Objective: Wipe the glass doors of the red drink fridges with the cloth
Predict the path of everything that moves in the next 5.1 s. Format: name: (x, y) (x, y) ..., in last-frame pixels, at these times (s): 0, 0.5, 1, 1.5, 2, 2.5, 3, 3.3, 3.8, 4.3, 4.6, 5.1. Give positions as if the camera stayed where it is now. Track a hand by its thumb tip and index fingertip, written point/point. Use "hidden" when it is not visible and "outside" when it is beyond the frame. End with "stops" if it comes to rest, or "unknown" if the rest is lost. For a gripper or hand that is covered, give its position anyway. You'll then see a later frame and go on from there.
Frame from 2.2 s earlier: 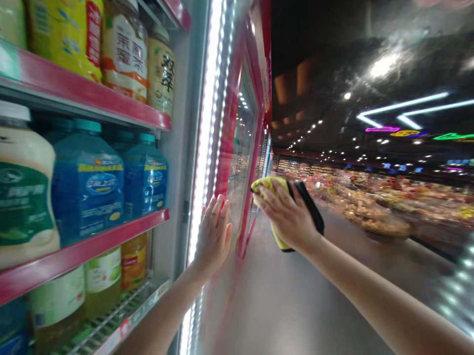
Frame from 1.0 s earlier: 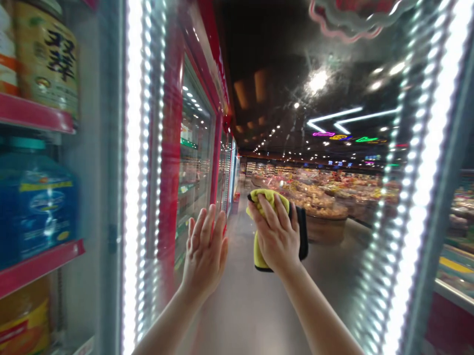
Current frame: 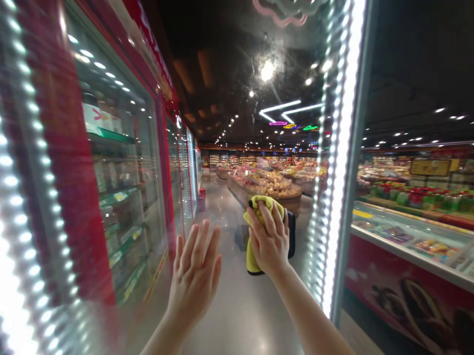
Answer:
yellow and black cleaning cloth: (269, 232) (309, 235) (312, 245) (312, 199) (291, 232) (259, 247) (233, 262) (241, 268) (215, 280) (200, 279) (168, 315) (124, 343)
left hand: (216, 255)/(220, 234) (235, 260)/(244, 240) (254, 250)/(265, 229) (258, 243)/(268, 221) (242, 282)/(247, 255) (191, 311)/(186, 282) (163, 323)/(150, 294) (144, 336)/(120, 307) outside/(85, 326) outside outside outside
right hand: (257, 227)/(252, 208) (303, 226)/(309, 208) (303, 241)/(303, 225) (298, 203)/(304, 183) (276, 240)/(279, 223) (246, 254)/(245, 235) (220, 269)/(215, 251) (230, 274)/(229, 253) (200, 287)/(195, 265) (185, 287)/(185, 261) (150, 333)/(124, 320) outside

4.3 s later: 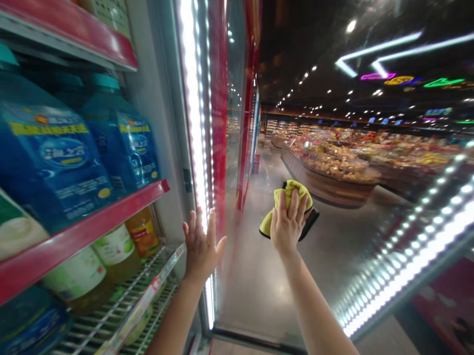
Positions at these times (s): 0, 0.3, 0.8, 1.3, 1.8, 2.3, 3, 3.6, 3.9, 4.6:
yellow and black cleaning cloth: (290, 210) (264, 223) (242, 226) (232, 217) (202, 93) (210, 161) (222, 243) (228, 234) (234, 245) (259, 224)
left hand: (221, 235)/(213, 212) (218, 234)/(208, 211) (206, 239)/(195, 214) (201, 237)/(193, 213) (197, 204)/(189, 177) (195, 221)/(185, 198) (186, 253)/(180, 231) (197, 253)/(195, 230) (197, 251)/(195, 227) (214, 247)/(216, 224)
right hand: (276, 211)/(280, 194) (252, 228)/(241, 214) (233, 231)/(216, 222) (215, 226)/(207, 222) (187, 92)/(163, 66) (200, 171)/(176, 158) (220, 253)/(200, 250) (219, 247)/(207, 237) (227, 255)/(215, 249) (250, 229)/(244, 215)

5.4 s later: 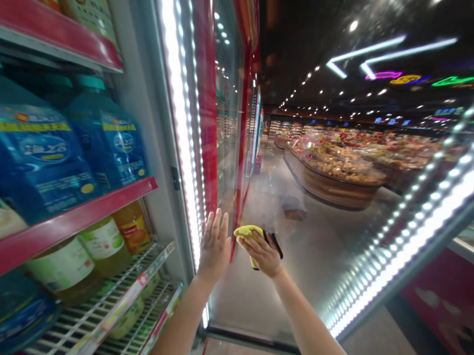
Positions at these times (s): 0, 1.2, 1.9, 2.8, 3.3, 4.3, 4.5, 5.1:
yellow and black cleaning cloth: (258, 245) (340, 238) (348, 262) (389, 217) (411, 253) (408, 229) (375, 264) (352, 264)
left hand: (226, 235)/(226, 215) (276, 243)/(285, 223) (306, 249)/(324, 233) (337, 249)/(358, 233) (347, 253)/(368, 237) (353, 260)/(371, 242) (342, 270)/(357, 251) (322, 275)/(333, 255)
right hand: (251, 248)/(241, 240) (326, 235)/(335, 223) (340, 258)/(355, 246) (376, 217)/(388, 199) (393, 255)/(397, 239) (390, 231)/(387, 216) (368, 265)/(357, 251) (344, 265)/(351, 254)

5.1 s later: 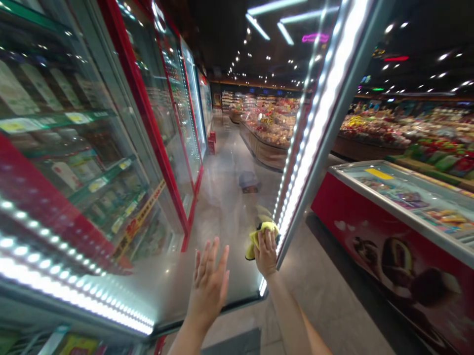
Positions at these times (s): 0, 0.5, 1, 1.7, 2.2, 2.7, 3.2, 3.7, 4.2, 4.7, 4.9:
yellow and black cleaning cloth: (262, 241) (258, 246) (255, 250) (242, 234) (224, 238) (198, 243) (176, 252) (150, 258) (134, 275) (101, 284) (114, 295)
left hand: (224, 268)/(227, 246) (214, 271)/(216, 248) (205, 273)/(204, 250) (178, 279)/(170, 256) (136, 283)/(123, 261) (112, 290)/(96, 268) (90, 304)/(70, 283) (52, 339)/(48, 306) outside outside outside
right hand: (258, 242)/(259, 232) (253, 250)/(248, 240) (249, 252)/(240, 243) (230, 240)/(231, 224) (213, 244)/(211, 229) (187, 248)/(182, 233) (165, 257)/(158, 241) (137, 267)/(123, 252) (124, 281)/(96, 274) (90, 297)/(64, 291) (102, 310)/(73, 318)

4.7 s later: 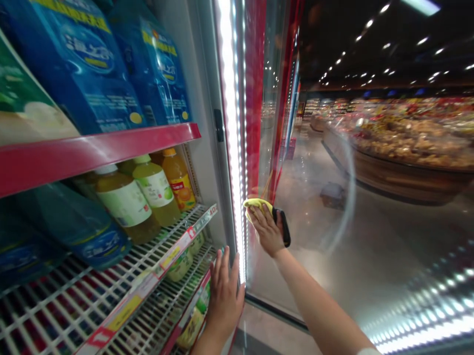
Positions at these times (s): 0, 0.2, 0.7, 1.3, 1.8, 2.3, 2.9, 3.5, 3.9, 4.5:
yellow and black cleaning cloth: (267, 220) (264, 234) (276, 233) (321, 238) (364, 246) (396, 258) (404, 271) (444, 260) (470, 246) (468, 290)
left hand: (234, 281)/(239, 254) (236, 276)/(242, 253) (244, 262)/(249, 239) (266, 255)/(272, 233) (290, 249)/(299, 230) (316, 259)/(332, 242) (333, 256)/(356, 243) (346, 258)/(365, 251) (354, 264)/(374, 262) (351, 265)/(369, 265)
right hand: (259, 225)/(249, 213) (257, 240)/(243, 235) (269, 238)/(252, 235) (309, 241)/(298, 231) (343, 245)/(346, 230) (376, 255)/(398, 243) (399, 270)/(422, 258) (421, 256)/(446, 245) (453, 242)/outside (459, 284)/(465, 270)

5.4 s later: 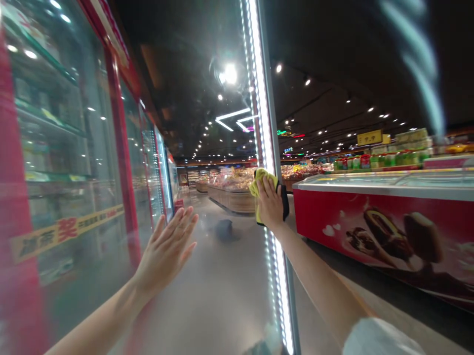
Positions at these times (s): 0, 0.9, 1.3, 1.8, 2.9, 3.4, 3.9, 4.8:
yellow and black cleaning cloth: (269, 196) (256, 195) (251, 208) (233, 220) (176, 219) (155, 237) (98, 273) outside
left hand: (195, 243)/(198, 219) (189, 252)/(195, 225) (160, 280)/(166, 250) (129, 294)/(132, 264) (65, 324)/(43, 292) outside outside unknown
right hand: (260, 198)/(256, 182) (245, 195)/(249, 178) (241, 208)/(235, 195) (220, 219)/(215, 204) (164, 218)/(157, 199) (141, 241)/(130, 223) (77, 282)/(49, 266) outside

